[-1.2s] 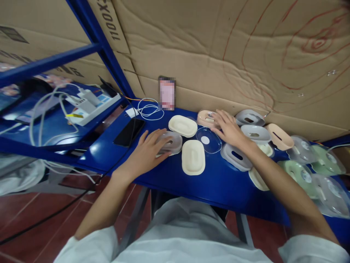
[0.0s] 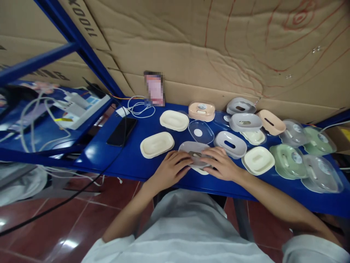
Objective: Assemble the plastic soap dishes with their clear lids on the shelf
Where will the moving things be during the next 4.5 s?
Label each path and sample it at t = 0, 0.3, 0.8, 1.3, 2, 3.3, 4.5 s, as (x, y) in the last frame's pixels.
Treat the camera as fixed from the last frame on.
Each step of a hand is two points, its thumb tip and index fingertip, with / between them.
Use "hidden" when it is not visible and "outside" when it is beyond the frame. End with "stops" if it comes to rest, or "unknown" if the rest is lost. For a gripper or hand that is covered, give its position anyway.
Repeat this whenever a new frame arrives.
grey slotted soap dish tray: (194, 152) (194, 152) (194, 151) (193, 150) (195, 148) (201, 145) (194, 147)
cream soap dish base: (200, 169) (200, 169) (200, 169) (201, 167) (201, 165) (202, 159) hidden
left hand: (188, 167)/(194, 163) (188, 167)/(194, 162) (188, 168)/(195, 162) (187, 166)/(196, 159) (189, 166)/(196, 158) (198, 160)/(198, 153) (191, 158)/(191, 153)
right hand: (204, 168)/(198, 160) (204, 168)/(197, 158) (204, 166)/(196, 156) (204, 162)/(195, 154) (200, 170)/(195, 158) (203, 162)/(198, 154) (215, 141)/(210, 137)

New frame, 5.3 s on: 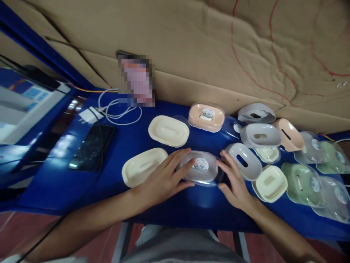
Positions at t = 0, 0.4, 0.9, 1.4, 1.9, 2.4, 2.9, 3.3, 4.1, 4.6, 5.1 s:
grey slotted soap dish tray: (199, 167) (195, 171) (197, 168) (204, 167) (184, 186) (161, 202) stops
clear lid with sticker: (200, 167) (196, 167) (197, 166) (204, 164) (184, 181) (161, 200) stops
cream soap dish base: (143, 167) (143, 167) (143, 167) (143, 167) (185, 200) (189, 191) (188, 202) hidden hidden hidden hidden
grey slotted soap dish tray: (244, 161) (244, 161) (244, 161) (244, 161) (244, 161) (239, 160) (190, 189) (192, 192) (192, 197) (192, 200) (191, 205)
cream soap dish base: (270, 183) (270, 183) (270, 183) (270, 183) (270, 183) (270, 183) (270, 183) (270, 183) (279, 190) (257, 180) (257, 180)
left hand: (192, 182)/(197, 161) (191, 182)/(195, 160) (189, 180)/(192, 159) (183, 178)/(184, 158) (176, 220)/(191, 215) (180, 212)/(186, 204) (181, 207)/(184, 194) (184, 210)/(186, 197) (181, 206)/(186, 195) stops
right hand: (217, 181)/(214, 161) (210, 183)/(206, 168) (210, 182)/(203, 170) (211, 174)/(207, 161) (192, 179)/(187, 163) (234, 178)/(234, 165) (193, 212)/(182, 201) (195, 214)/(185, 204) (243, 199)/(247, 183) (216, 169)/(208, 154) (188, 145)/(179, 133)

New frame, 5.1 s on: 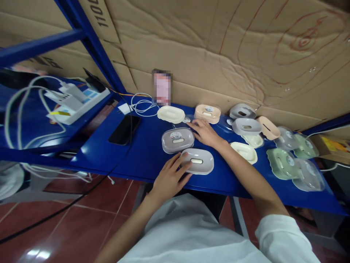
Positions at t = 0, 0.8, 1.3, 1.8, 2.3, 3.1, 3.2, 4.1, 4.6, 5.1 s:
grey slotted soap dish tray: (178, 140) (178, 140) (178, 140) (159, 138) (144, 134) stops
clear lid with sticker: (178, 139) (178, 139) (178, 139) (159, 136) (144, 132) stops
grey slotted soap dish tray: (197, 161) (196, 161) (196, 162) (201, 134) (203, 130) stops
clear lid with sticker: (186, 120) (196, 161) (196, 161) (201, 133) (203, 128) stops
cream soap dish base: (171, 114) (171, 114) (171, 114) (171, 114) (176, 115) (188, 133) (186, 151) (175, 137) stops
cream soap dish base: (244, 153) (244, 153) (244, 153) (244, 153) (244, 152) (210, 156) (212, 156) (212, 156) hidden hidden
grey slotted soap dish tray: (247, 126) (247, 126) (247, 126) (247, 126) (247, 126) (247, 126) (247, 126) (206, 154) (208, 150) (208, 151)
left hand: (189, 173)/(192, 163) (189, 173)/(187, 152) (189, 175)/(189, 158) (167, 155)/(162, 143) (172, 132)/(177, 121) (184, 147)/(193, 141) (178, 167)/(192, 161) (190, 160)/(200, 149) (198, 158)/(201, 152) (199, 157)/(202, 151)
right hand: (194, 132)/(187, 123) (204, 175)/(197, 162) (202, 178)/(194, 166) (205, 145)/(201, 132) (241, 160)/(241, 149) (225, 166)/(218, 153) (242, 150)/(239, 136) (211, 168)/(207, 161) (221, 145)/(217, 139) (224, 137)/(228, 128)

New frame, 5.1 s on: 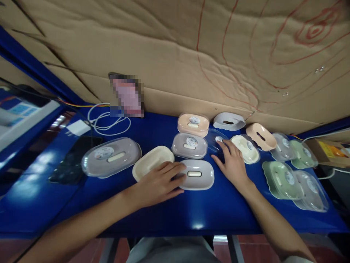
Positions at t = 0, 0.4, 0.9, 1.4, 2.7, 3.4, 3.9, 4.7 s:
grey slotted soap dish tray: (195, 175) (194, 173) (194, 173) (193, 172) (190, 175) (190, 175) (190, 174) (187, 155)
clear lid with sticker: (217, 141) (216, 142) (213, 148) (194, 170) (191, 175) (191, 174) (191, 174) (187, 153)
left hand: (182, 189)/(186, 179) (180, 188)/(184, 176) (180, 185)/(184, 175) (181, 183)/(186, 159) (179, 190)/(181, 175) (181, 189)/(183, 173) (181, 190)/(182, 174) (176, 172)/(173, 154)
right hand: (214, 155)/(218, 142) (215, 156)/(216, 140) (219, 159)/(217, 145) (203, 190)/(198, 175) (196, 193)/(189, 181) (197, 191)/(190, 182) (198, 192)/(191, 179) (221, 170)/(218, 151)

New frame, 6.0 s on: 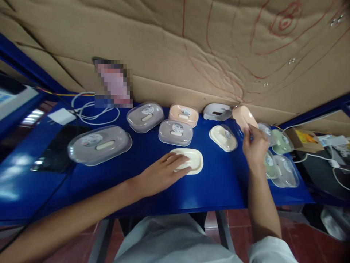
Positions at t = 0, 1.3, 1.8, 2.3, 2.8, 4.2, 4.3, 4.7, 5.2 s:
peach slotted soap dish tray: (246, 119) (181, 156) (183, 157) (182, 160) (181, 161) (144, 154) stops
clear lid with sticker: (227, 135) (227, 135) (225, 135) (181, 157) (180, 158) (143, 152) stops
cream soap dish base: (223, 137) (223, 137) (223, 137) (223, 137) (223, 137) (188, 158) (186, 157) hidden hidden
grey slotted soap dish tray: (218, 112) (218, 112) (218, 112) (218, 112) (218, 112) (207, 135) (206, 139) (186, 154) (187, 161)
left hand: (179, 173)/(190, 170) (172, 169)/(175, 167) (173, 169)/(176, 167) (175, 171)/(181, 150) (175, 171)/(181, 153) (179, 169)/(186, 167) (176, 168)/(188, 165) (175, 169)/(187, 165) (173, 171)/(180, 167)
right hand: (245, 131)/(244, 126) (186, 172)/(182, 166) (220, 140)/(231, 127) (188, 177)/(183, 154) (187, 175)/(182, 154) (205, 145)/(204, 137) (205, 151)/(202, 144) (191, 173)/(184, 171) (223, 134)/(234, 123)

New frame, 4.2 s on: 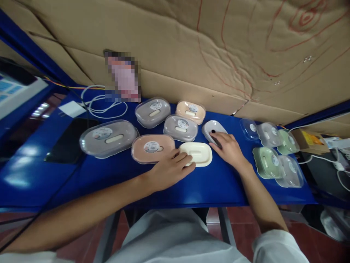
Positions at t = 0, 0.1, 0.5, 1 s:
grey slotted soap dish tray: (214, 132) (212, 136) (193, 147) (194, 155)
right hand: (212, 143)/(210, 135) (212, 149)/(208, 141) (198, 169)/(191, 167) (230, 132)/(241, 122)

